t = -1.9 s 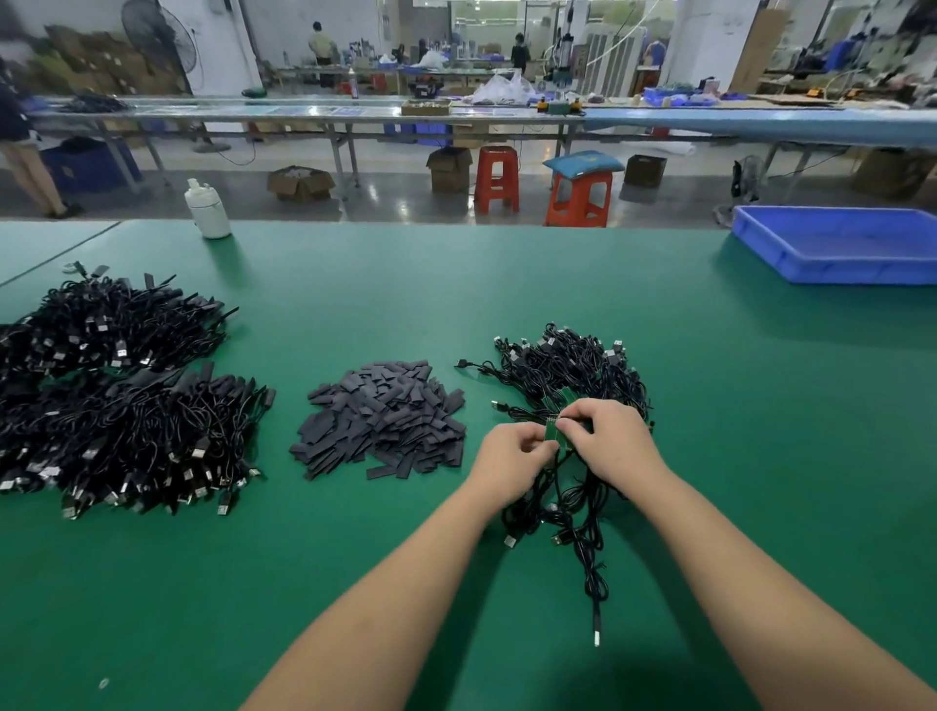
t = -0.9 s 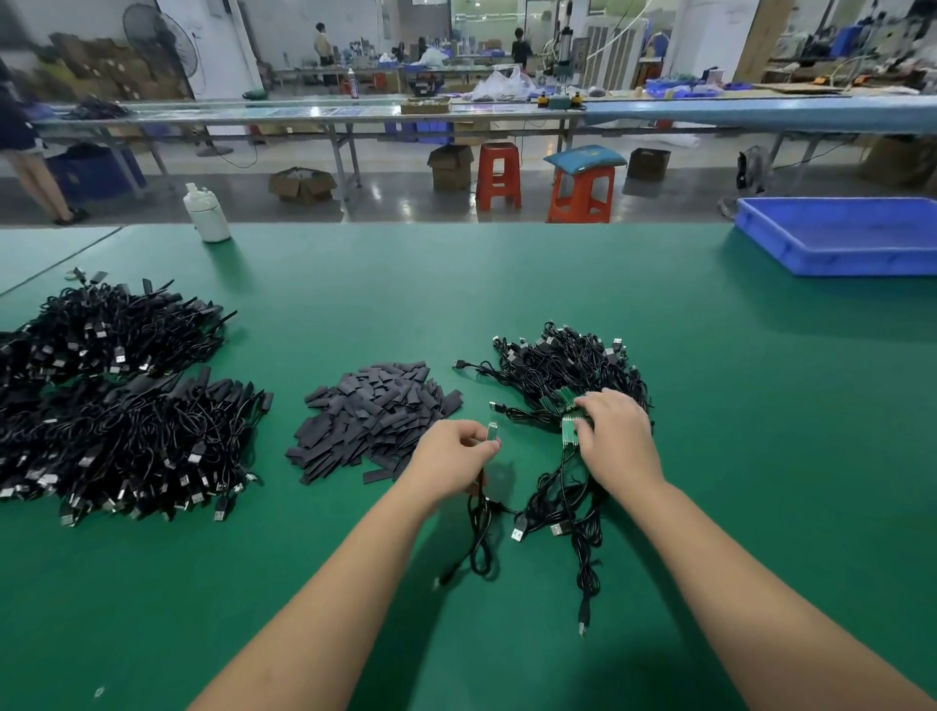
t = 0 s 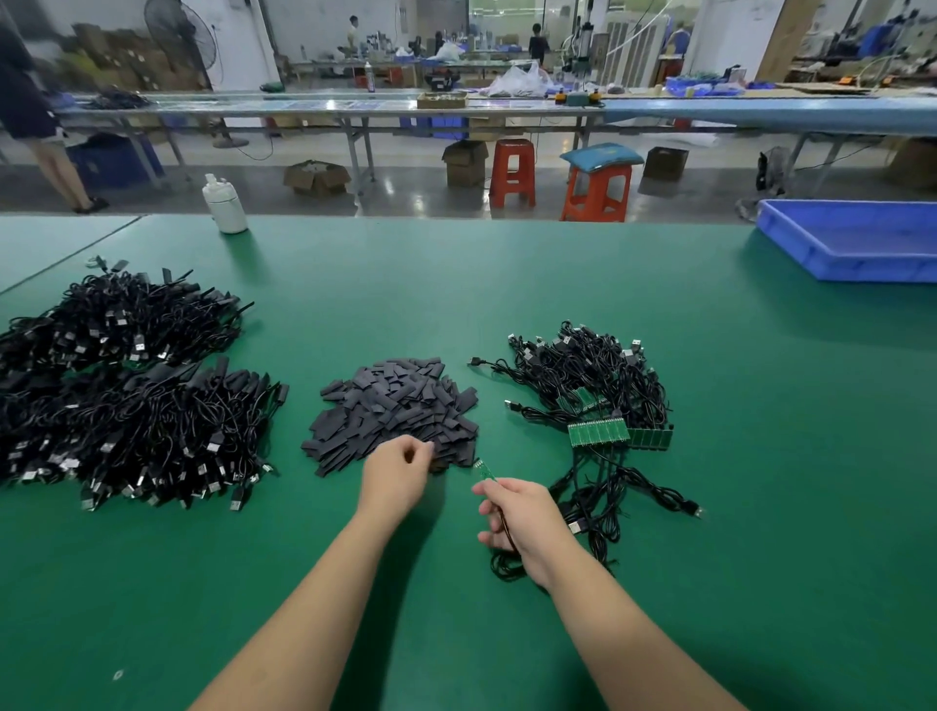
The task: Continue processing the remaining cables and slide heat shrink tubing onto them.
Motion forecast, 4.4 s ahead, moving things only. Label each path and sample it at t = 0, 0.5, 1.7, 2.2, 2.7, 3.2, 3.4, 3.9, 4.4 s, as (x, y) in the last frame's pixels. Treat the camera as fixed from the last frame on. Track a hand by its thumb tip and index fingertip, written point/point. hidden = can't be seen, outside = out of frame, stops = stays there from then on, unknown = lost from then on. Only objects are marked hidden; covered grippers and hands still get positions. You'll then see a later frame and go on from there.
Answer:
black USB cable with small circuit board: (507, 554) (510, 572) (523, 591) (525, 594) stops
dark heat shrink sleeve: (410, 457) (393, 473) (443, 508) (445, 513) (445, 513) (441, 518) (443, 518) (447, 527) (460, 532)
left hand: (429, 443)/(431, 463) (390, 477)/(379, 479) (439, 513)/(450, 501) (440, 517)/(452, 503) (438, 515)/(450, 502) (439, 521)/(449, 506) (440, 521)/(449, 508) (446, 528)/(455, 515) (457, 528)/(466, 528)
right hand: (480, 489)/(470, 493) (471, 511)/(464, 525) (481, 520)/(466, 536) (479, 523)/(466, 541) (475, 524)/(465, 543) (476, 526)/(463, 545) (474, 526)/(463, 547) (471, 530)/(459, 553) (467, 528)/(463, 557)

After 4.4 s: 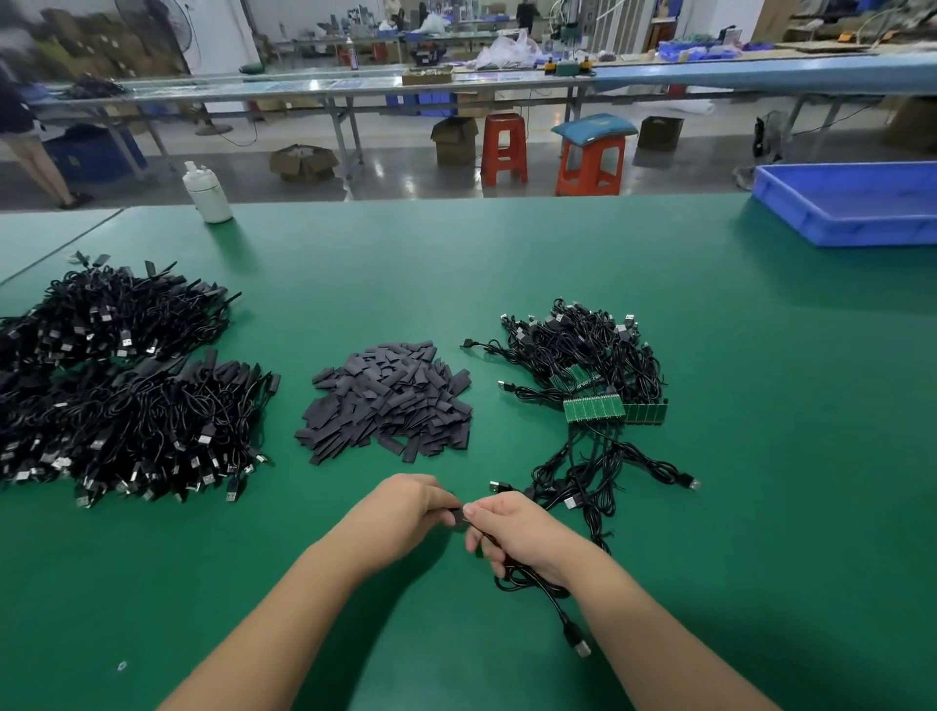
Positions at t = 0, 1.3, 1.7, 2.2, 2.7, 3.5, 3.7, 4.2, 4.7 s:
green circuit board strip with attached black cables: (597, 452) (597, 452) (597, 452) (597, 452) (597, 452) (577, 470) (577, 473) (561, 462) (575, 472)
black USB cable with small circuit board: (521, 576) (529, 557) (529, 561) (524, 552) (497, 494) (216, 400) (208, 415) hidden hidden
black USB cable with small circuit board: hidden hidden hidden hidden hidden (596, 533) (597, 540) (577, 527) (566, 529)
dark heat shrink sleeve: (455, 513) (471, 504) (477, 513) (476, 499) (491, 401) (239, 323) hidden hidden hidden
left hand: (452, 509)/(461, 509) (472, 504)/(486, 491) (454, 515)/(476, 497) (452, 512)/(479, 484) (489, 489)/(499, 478) (206, 384)/(196, 375) (188, 431)/(162, 435) (509, 430)/(501, 397) (552, 416)/(553, 442)
right hand: (462, 509)/(459, 537) (486, 502)/(477, 498) (491, 507)/(475, 500) (487, 496)/(468, 489) (492, 421)/(489, 414) (577, 422)/(579, 387) (572, 420)/(578, 392) (543, 390)/(543, 390) (554, 395)/(553, 403)

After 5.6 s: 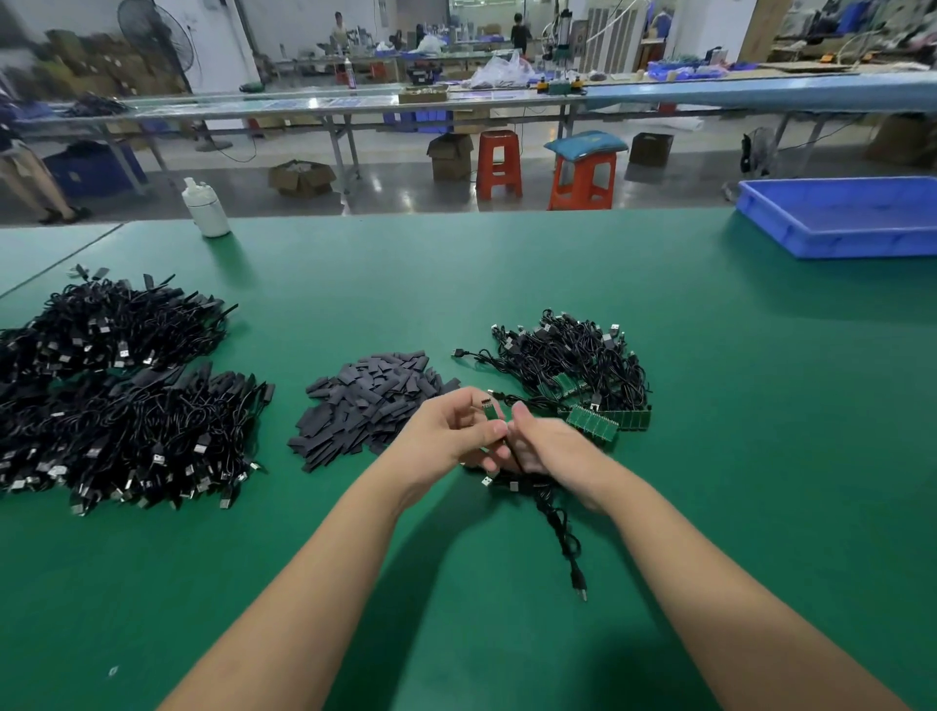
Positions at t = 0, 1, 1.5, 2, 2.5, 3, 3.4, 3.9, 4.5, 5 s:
black USB cable with small circuit board: (545, 501) (480, 503) (468, 522) (467, 524) (470, 517) (474, 514) (468, 519) (473, 512) (472, 509) (469, 517)
dark heat shrink sleeve: hidden (418, 458) (388, 473) (395, 499) (428, 509) (435, 504) (438, 516) (437, 506) (439, 504) (440, 514)
left hand: (505, 430)/(502, 426) (415, 459)/(424, 453) (379, 476)/(391, 465) (395, 502)/(386, 496) (423, 515)/(427, 510) (427, 501)/(443, 496) (452, 525)/(459, 507) (434, 512)/(441, 500) (436, 512)/(444, 501) (439, 521)/(447, 505)
right hand: (505, 403)/(486, 444) (472, 487)/(461, 496) (465, 527)/(457, 516) (463, 522)/(455, 519) (471, 517)/(463, 514) (474, 514)/(463, 511) (466, 519)/(455, 517) (474, 513)/(462, 508) (474, 510)/(463, 503) (474, 515)/(461, 512)

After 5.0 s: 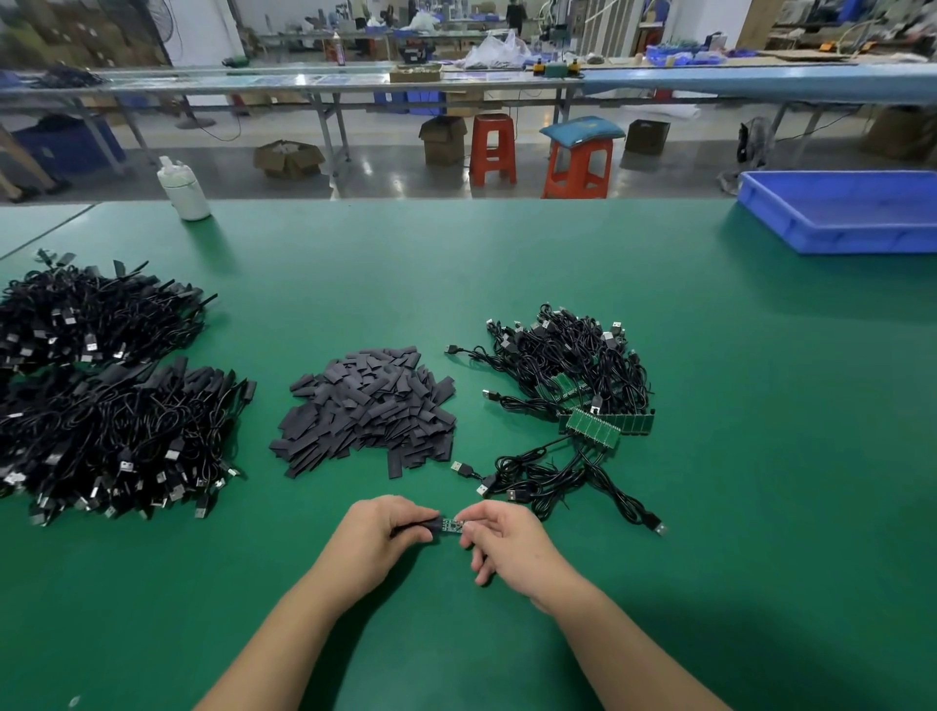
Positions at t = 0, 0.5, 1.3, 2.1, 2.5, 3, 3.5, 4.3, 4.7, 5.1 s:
green circuit board strip with attached black cables: (577, 463) (577, 463) (577, 463) (577, 463) (577, 463) (576, 461) (556, 459) (539, 442) (574, 411) (598, 407)
black USB cable with small circuit board: (464, 528) (464, 542) (466, 546) (485, 514) (439, 482) (158, 420) hidden hidden hidden hidden
black USB cable with small circuit board: hidden hidden hidden hidden hidden hidden (505, 486) (520, 455) (522, 435) (506, 504)
dark heat shrink sleeve: (433, 525) (447, 537) (463, 537) (445, 457) (474, 377) (188, 367) hidden hidden hidden hidden
left hand: (432, 533)/(440, 515) (453, 538)/(459, 534) (445, 539)/(452, 528) (444, 486)/(437, 435) (446, 494)/(454, 486) (157, 425)/(127, 408) (314, 395)/(322, 381) (528, 398)/(524, 418) (516, 404)/(525, 423) (495, 434)/(505, 441)
right hand: (469, 526)/(456, 523) (461, 534)/(457, 518) (474, 533)/(466, 500) (457, 485)/(445, 481) (484, 405)/(478, 400) (598, 437)/(629, 431) (578, 418)/(587, 395) (535, 387)/(536, 382) (595, 353)/(595, 352) (605, 345)/(597, 341)

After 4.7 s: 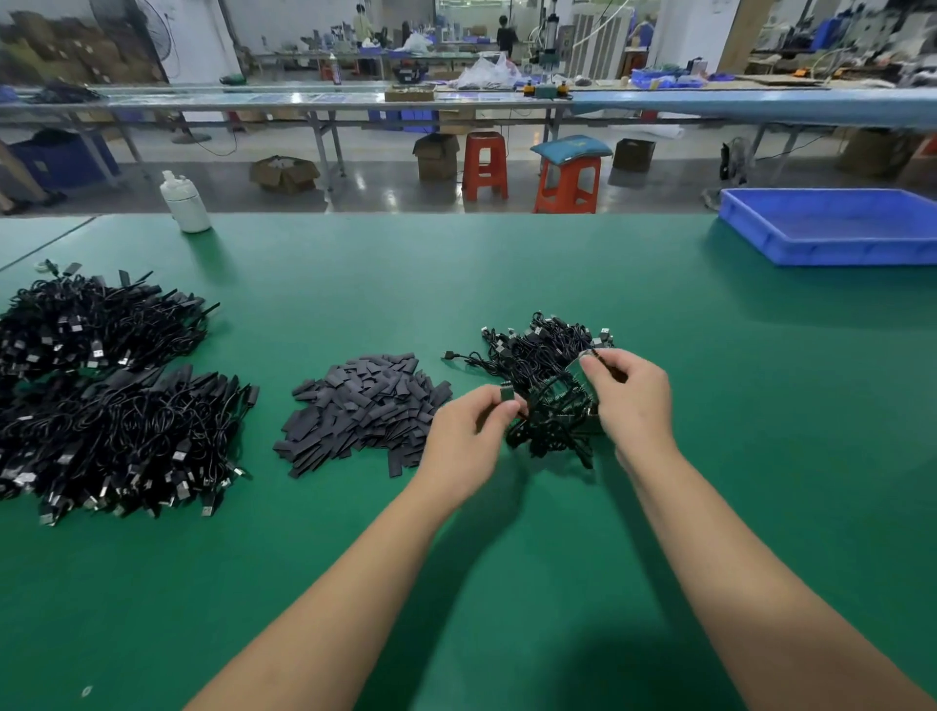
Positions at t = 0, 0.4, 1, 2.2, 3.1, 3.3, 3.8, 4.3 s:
green circuit board strip with attached black cables: (565, 408) (587, 403) (577, 432) (566, 436) stops
black USB cable with small circuit board: (517, 430) (502, 496) (500, 522) (546, 561) stops
dark heat shrink sleeve: hidden hidden hidden (387, 479) (449, 497) stops
left hand: (511, 401)/(519, 418) (491, 430)/(501, 437) (497, 447)/(502, 454) (384, 485)/(379, 483) (445, 497)/(453, 471) (451, 499)/(452, 472) (440, 505)/(451, 499) (445, 507)/(456, 490)
right hand: (583, 354)/(583, 353) (593, 346)/(585, 343) (582, 387)/(563, 364) (481, 496)/(470, 505) (477, 495)/(467, 512) (477, 494)/(468, 513) (475, 501)/(462, 498) (478, 500)/(467, 517)

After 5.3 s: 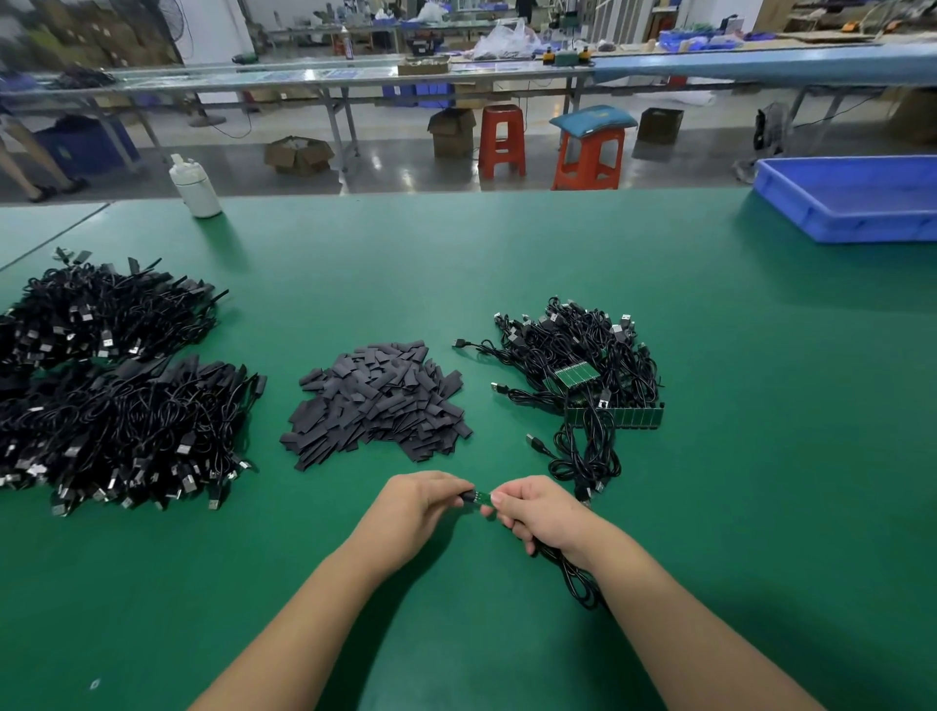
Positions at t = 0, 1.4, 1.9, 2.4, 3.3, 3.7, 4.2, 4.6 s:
green circuit board strip with attached black cables: (583, 434) (583, 434) (583, 434) (583, 434) (583, 434) (569, 426) (577, 434) (536, 430)
black USB cable with small circuit board: (565, 567) (565, 564) (567, 565) (564, 565) (369, 426) (190, 410) (221, 389) hidden
dark heat shrink sleeve: (467, 495) (474, 503) (484, 505) (457, 450) (409, 350) (189, 361) hidden hidden
left hand: (456, 495)/(473, 488) (476, 504)/(482, 490) (480, 507)/(485, 502) (462, 506)/(492, 481) (382, 439)/(379, 437) (184, 417)/(169, 417) (235, 405)/(219, 397) (454, 423)/(456, 412)
right hand: (489, 497)/(483, 517) (487, 502)/(480, 524) (491, 501)/(492, 532) (489, 500)/(495, 530) (534, 406)/(539, 385) (559, 392)/(574, 390) (565, 389)/(603, 374) (521, 412)/(536, 385)

